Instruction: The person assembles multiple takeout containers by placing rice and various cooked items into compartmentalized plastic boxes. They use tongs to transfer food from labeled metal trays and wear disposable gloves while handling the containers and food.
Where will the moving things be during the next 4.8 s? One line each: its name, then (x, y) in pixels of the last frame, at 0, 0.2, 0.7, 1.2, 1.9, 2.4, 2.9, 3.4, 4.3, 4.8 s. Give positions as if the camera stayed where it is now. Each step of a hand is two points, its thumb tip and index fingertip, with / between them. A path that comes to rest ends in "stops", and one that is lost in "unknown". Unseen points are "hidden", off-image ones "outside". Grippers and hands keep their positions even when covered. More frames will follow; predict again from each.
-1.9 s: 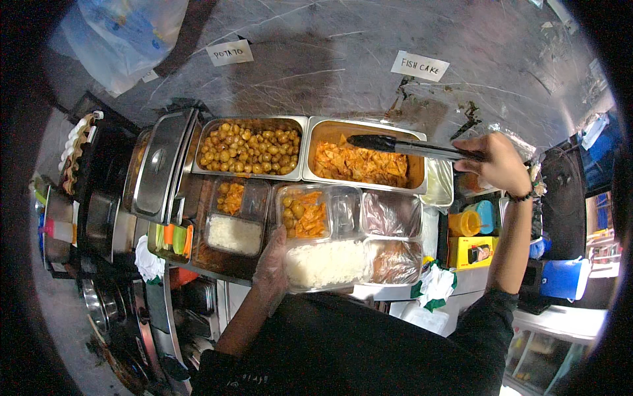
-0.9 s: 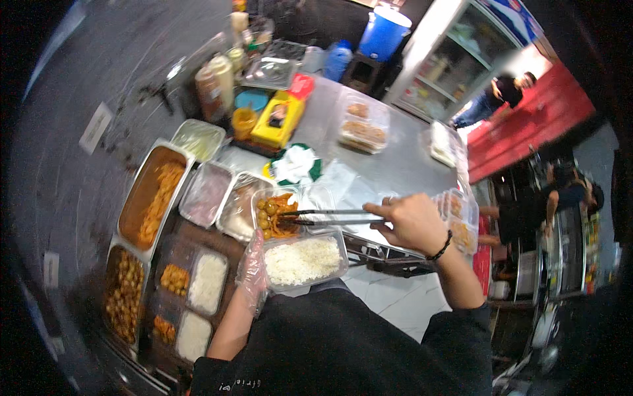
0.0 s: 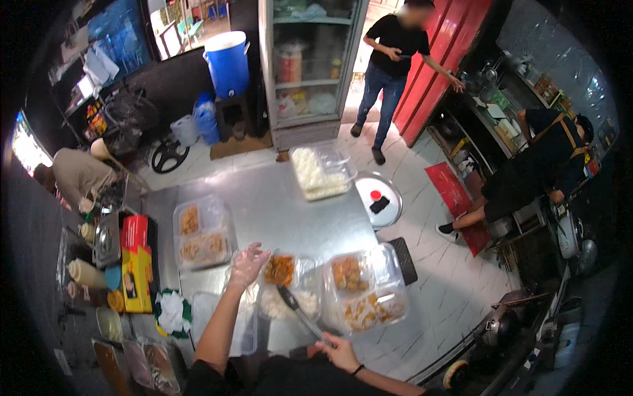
black and steel tongs: (305, 319) (293, 321) (294, 313) (305, 314) (202, 329) (125, 355) outside outside outside outside
clear compartment box with rice: (320, 166) (320, 166) (317, 158) (199, 284) (154, 389) outside (150, 389) outside hidden outside
left hand: (270, 253)/(258, 245) (279, 191)/(268, 184) (284, 182)/(278, 176) (202, 302)/(202, 298) (184, 387)/(188, 392) (167, 390)/(159, 389) (151, 373)/(151, 370) outside outside outside
right hand: (316, 345)/(319, 338) (308, 342)/(307, 337) (306, 340)/(312, 330) (315, 335)/(315, 329) (223, 352)/(222, 344) (144, 364)/(133, 345) outside outside outside outside

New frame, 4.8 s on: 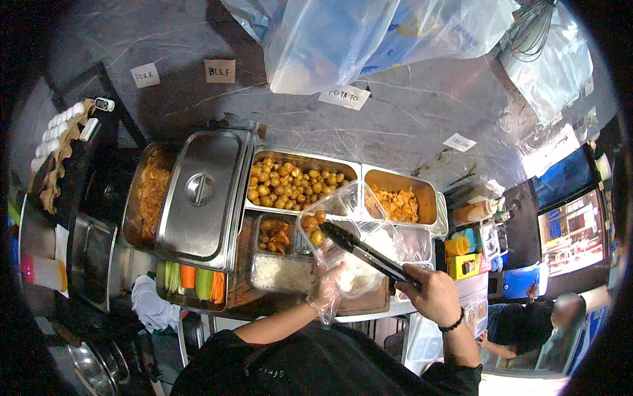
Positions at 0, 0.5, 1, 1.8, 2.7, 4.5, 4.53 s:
black and steel tongs: (370, 256) (384, 244) (351, 189) (376, 253) (395, 201) (434, 258) (436, 257)
clear compartment box with rice: (348, 240) (347, 243) (309, 267) (340, 255) (366, 265) (388, 262) (387, 263)
left hand: (341, 265)/(330, 244) (338, 268)/(336, 254) (298, 287)/(308, 277) (323, 270)/(333, 264) (344, 282)/(354, 271) (367, 266)/(376, 264) (367, 266)/(375, 264)
right hand: (400, 287)/(405, 268) (417, 269)/(417, 250) (386, 211)/(389, 193) (424, 266)/(416, 245) (417, 209)/(421, 203) (462, 278)/(462, 259) (464, 277)/(464, 258)

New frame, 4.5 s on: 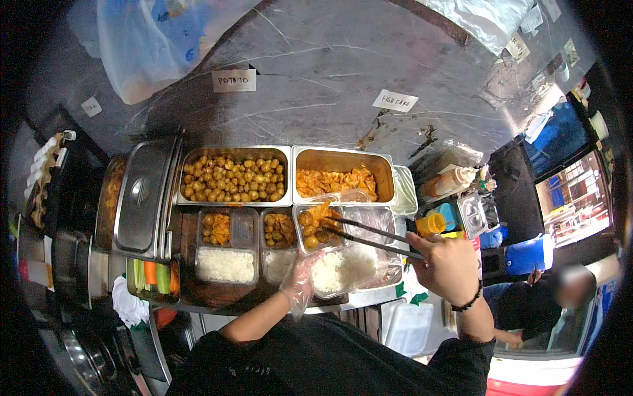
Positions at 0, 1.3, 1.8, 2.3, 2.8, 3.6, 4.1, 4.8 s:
black and steel tongs: (372, 237) (415, 382) outside outside outside outside (451, 297) (296, 177)
clear compartment box with rice: (339, 247) (392, 355) (414, 362) (412, 363) (422, 369) (422, 369) hidden hidden
clear compartment box with rice: hidden (470, 369) (470, 369) (470, 369) (470, 369) (495, 347) (347, 309) (220, 260)
left hand: (313, 251)/(328, 249) (390, 347)/(395, 336) (413, 351)/(409, 348) (405, 355)/(404, 341) (456, 352)/(456, 344) (489, 327)/(484, 329) (303, 288)/(321, 285) (200, 270)/(222, 261)
right hand: (414, 260)/(412, 237) outside outside outside outside outside (447, 338)/(457, 323) (317, 184)/(326, 173)

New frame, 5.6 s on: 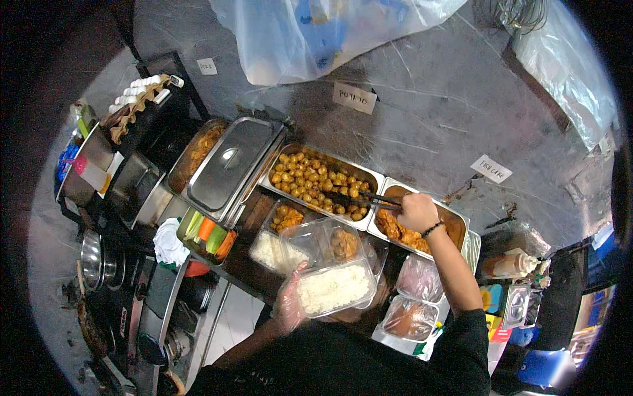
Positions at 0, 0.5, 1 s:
black and steel tongs: (366, 201) (354, 236) (365, 264)
clear compartment box with rice: (328, 267) (342, 228) (344, 242)
left hand: (294, 271)/(310, 262) (330, 256)/(333, 242) (331, 269)/(347, 269)
right hand: (398, 214)/(407, 211) (383, 274)/(396, 255) (381, 304)/(397, 290)

